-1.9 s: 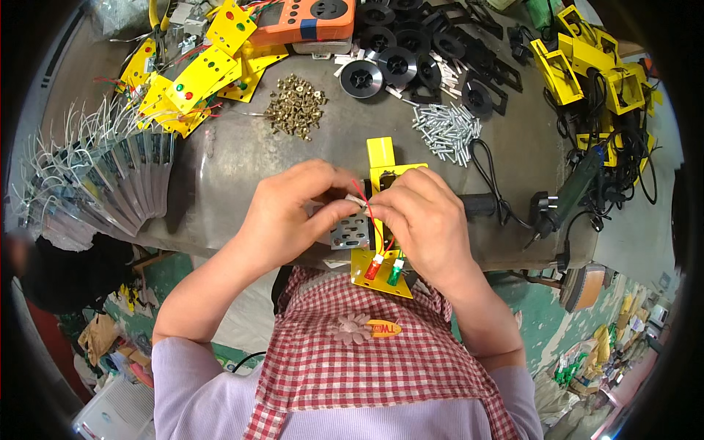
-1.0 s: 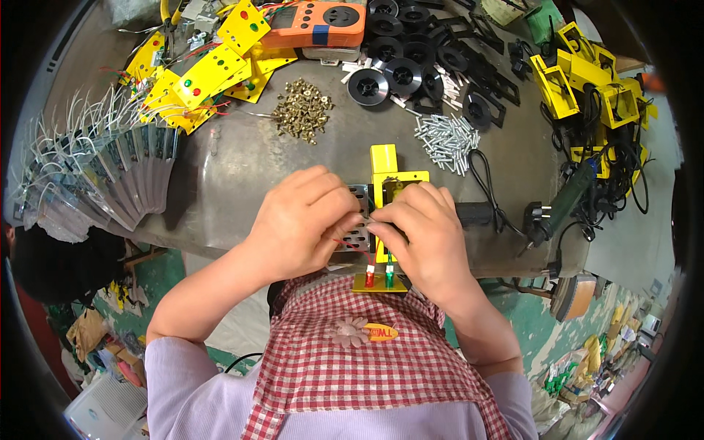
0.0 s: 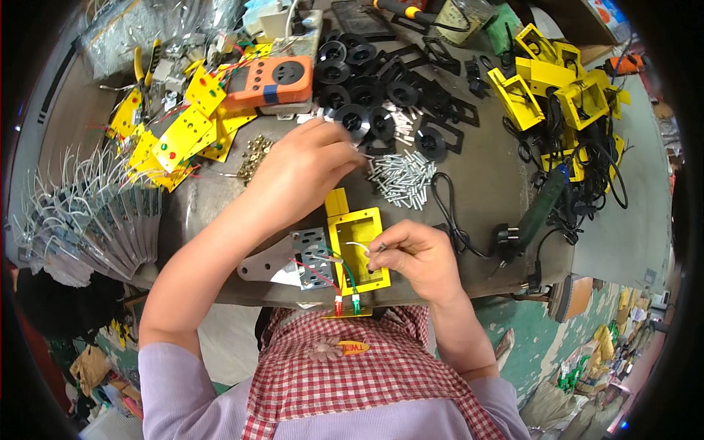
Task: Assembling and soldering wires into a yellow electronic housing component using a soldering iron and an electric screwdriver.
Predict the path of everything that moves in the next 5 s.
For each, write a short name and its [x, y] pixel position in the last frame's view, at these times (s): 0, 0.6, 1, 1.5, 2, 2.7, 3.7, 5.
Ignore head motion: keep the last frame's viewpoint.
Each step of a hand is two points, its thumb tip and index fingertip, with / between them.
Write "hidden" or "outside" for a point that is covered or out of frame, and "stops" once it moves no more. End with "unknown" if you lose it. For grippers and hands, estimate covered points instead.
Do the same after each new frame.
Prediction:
short black wire lead: [381, 249] [366, 234] [343, 223] [333, 239] [369, 224] [357, 234] [354, 214] [403, 227]
small white insulating sleeve: hidden hidden [328, 220] [325, 213] [311, 219] hidden hidden hidden
left hand: [349, 171]/[350, 162] [375, 140]/[381, 130] [320, 224]/[314, 214] [323, 220]/[317, 210] [314, 225]/[307, 216] [316, 240]/[317, 234] [326, 209]/[318, 208] [288, 241]/[295, 227]
right hand: [374, 256]/[370, 242] [368, 244]/[358, 236] [343, 235]/[346, 230] [341, 244]/[335, 233] [336, 236]/[336, 226] [336, 252]/[337, 213] [345, 234]/[354, 236] [370, 238]/[363, 228]

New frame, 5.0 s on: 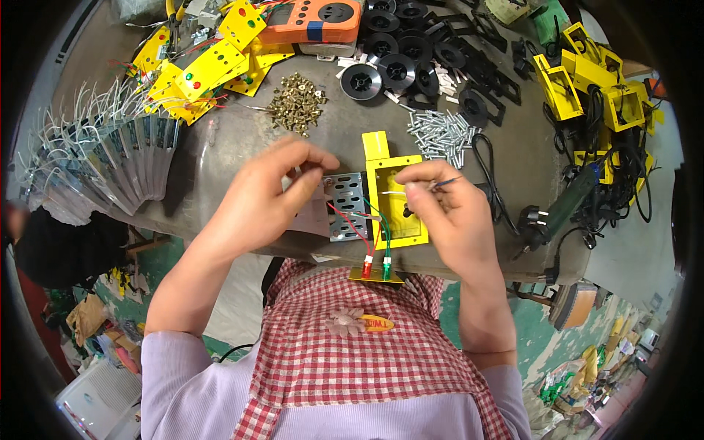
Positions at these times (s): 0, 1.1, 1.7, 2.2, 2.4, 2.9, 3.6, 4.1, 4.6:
yellow housing with metal heating plate and black handle: [397, 201] [380, 206] [378, 214] [386, 207] stops
yellow cover plate with red and green indicator lights: [377, 275] [377, 275] [377, 275] [366, 283] [372, 277] [367, 275] stops
short black wire lead: [443, 184] [411, 223] [433, 212] [419, 218] [413, 220] [412, 214] [434, 208] [432, 198] hidden
small white insulating sleeve: hidden [388, 209] [378, 221] [370, 186] [371, 193] [373, 192] [376, 191] hidden hidden
left hand: [316, 181]/[326, 168] [372, 214]/[369, 202] [369, 229]/[366, 218] [365, 197]/[365, 190] [363, 201]/[369, 197] [367, 202]/[369, 199] [369, 198]/[370, 179] [372, 204]/[366, 199] [372, 204]/[368, 196]
right hand: [407, 189]/[400, 179] [389, 218]/[398, 210] [412, 205]/[419, 200] [377, 247]/[384, 233] [376, 215]/[380, 212] [376, 213]/[387, 203] [390, 207]/[394, 202] [391, 196]/[394, 193] [391, 194]/[391, 184]

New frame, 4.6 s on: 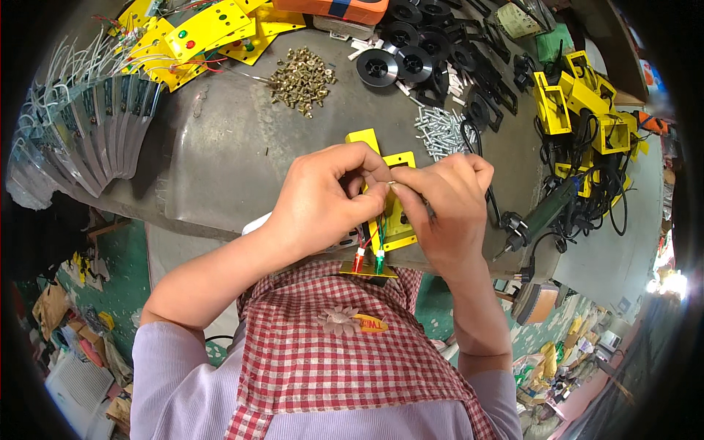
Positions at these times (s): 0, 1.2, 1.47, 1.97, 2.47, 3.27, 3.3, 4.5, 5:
yellow cover plate with red and green indicator lights: [367, 271] [366, 270] [364, 273] [375, 276] [396, 264] [404, 264] [404, 264] [396, 259] [402, 259]
short black wire lead: hidden hidden hidden [441, 179] [428, 179] [405, 179] [405, 178] [414, 176] hidden
small white insulating sleeve: hidden hidden [387, 183] [404, 183] stops
left hand: [374, 196]/[371, 188] [376, 185]/[374, 178] [348, 192]/[348, 178] [336, 255]/[350, 239] [399, 194]/[407, 174] [399, 170]/[421, 164] [401, 170]/[421, 163] [408, 174]/[406, 151] [408, 165]/[405, 155]
right hand: [397, 188]/[402, 178] [396, 188]/[401, 183] [402, 186]/[404, 178] [426, 184]/[415, 171] [408, 194]/[396, 188] [404, 186]/[385, 180] [403, 186]/[384, 180] [412, 185]/[414, 177] [410, 185]/[415, 177]

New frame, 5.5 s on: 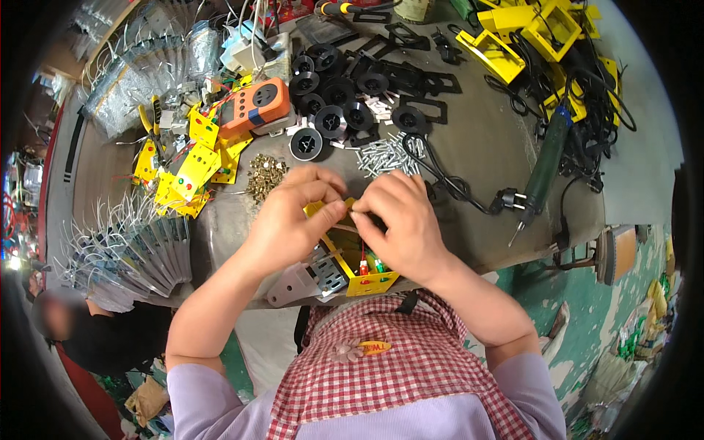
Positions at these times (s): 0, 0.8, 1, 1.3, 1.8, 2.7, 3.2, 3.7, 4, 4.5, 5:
yellow cover plate with red and green indicator lights: [372, 284] [374, 281] [373, 281] [372, 282] [375, 285] [371, 279] [357, 277] stops
small white insulating sleeve: hidden [333, 190] [330, 198] [335, 204] hidden hidden hidden hidden hidden hidden hidden
left hand: [339, 209]/[335, 198] [328, 194]/[326, 184] [328, 204]/[325, 194] [333, 212]/[330, 201] [334, 222]/[339, 213] [338, 196]/[323, 194] [293, 272]/[286, 215] [234, 199]/[235, 191] [255, 159]/[243, 143] [260, 172]/[247, 158] [226, 177]/[226, 168]
right hand: [360, 215]/[370, 213] [356, 209]/[364, 208] [353, 211]/[361, 210] [352, 213]/[360, 212] [354, 226]/[360, 218] [351, 213]/[360, 206] [359, 196]/[365, 193] [376, 187]/[379, 182] [373, 156]/[374, 153] [263, 128]/[269, 122] [238, 111]/[224, 88]

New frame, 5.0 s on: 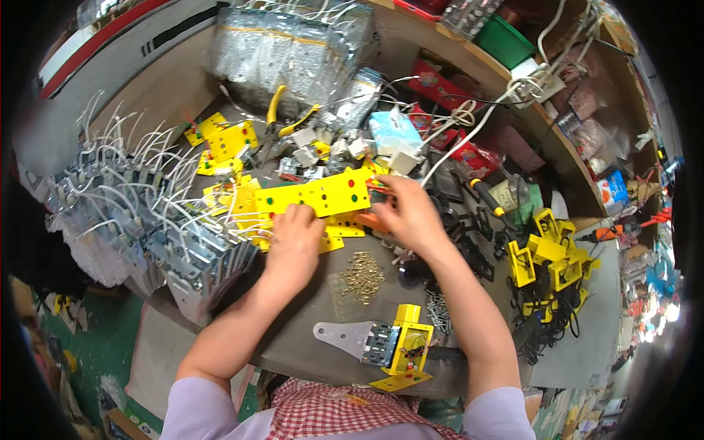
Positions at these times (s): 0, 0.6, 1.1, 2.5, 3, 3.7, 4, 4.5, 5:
solder wire spool with blue ends: [567, 119] [567, 119] [570, 116] [376, 272] [335, 267] [335, 246] [345, 224] [342, 230] hidden
bunch of yellow wired cover plates: [299, 203] [288, 209] [261, 175] [246, 174] stops
left hand: [312, 238]/[318, 231] [327, 257]/[342, 245] [297, 208]/[304, 195] [376, 299]/[360, 250] [304, 274]/[343, 262] [317, 257]/[329, 225] [314, 262]/[307, 242] [336, 242]/[337, 240] [401, 285]/[415, 278]
right hand: [379, 205]/[383, 177] [545, 126]/[541, 119] [569, 111]/[581, 106] [390, 290]/[395, 257] [386, 299]/[388, 287] [346, 241]/[346, 213] [347, 238]/[352, 208] [354, 225]/[348, 191] [483, 259]/[481, 233]

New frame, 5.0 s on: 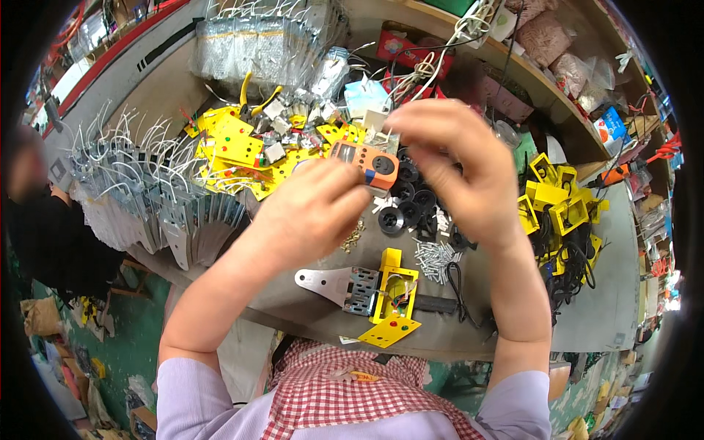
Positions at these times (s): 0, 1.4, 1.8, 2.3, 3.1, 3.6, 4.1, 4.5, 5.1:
soldering iron with black and yellow handle: hidden [479, 203] [447, 208] [449, 206] [445, 203] [420, 212] [408, 216] [406, 215] [471, 211]
left hand: [354, 209]/[361, 197] [373, 267]/[373, 257] [370, 268]/[372, 259] [373, 269]/[375, 259] [376, 270]/[379, 262] [353, 281]/[356, 273] [345, 288]/[352, 277] [344, 286]/[350, 276] [376, 277]/[382, 269]
right hand: [409, 155]/[392, 125] [508, 170]/[497, 172] [469, 170]/[462, 182] [468, 169]/[462, 181] [464, 167]/[458, 180] [436, 174]/[433, 186] [427, 179]/[424, 193] [424, 178]/[421, 192] [500, 184]/[490, 188]

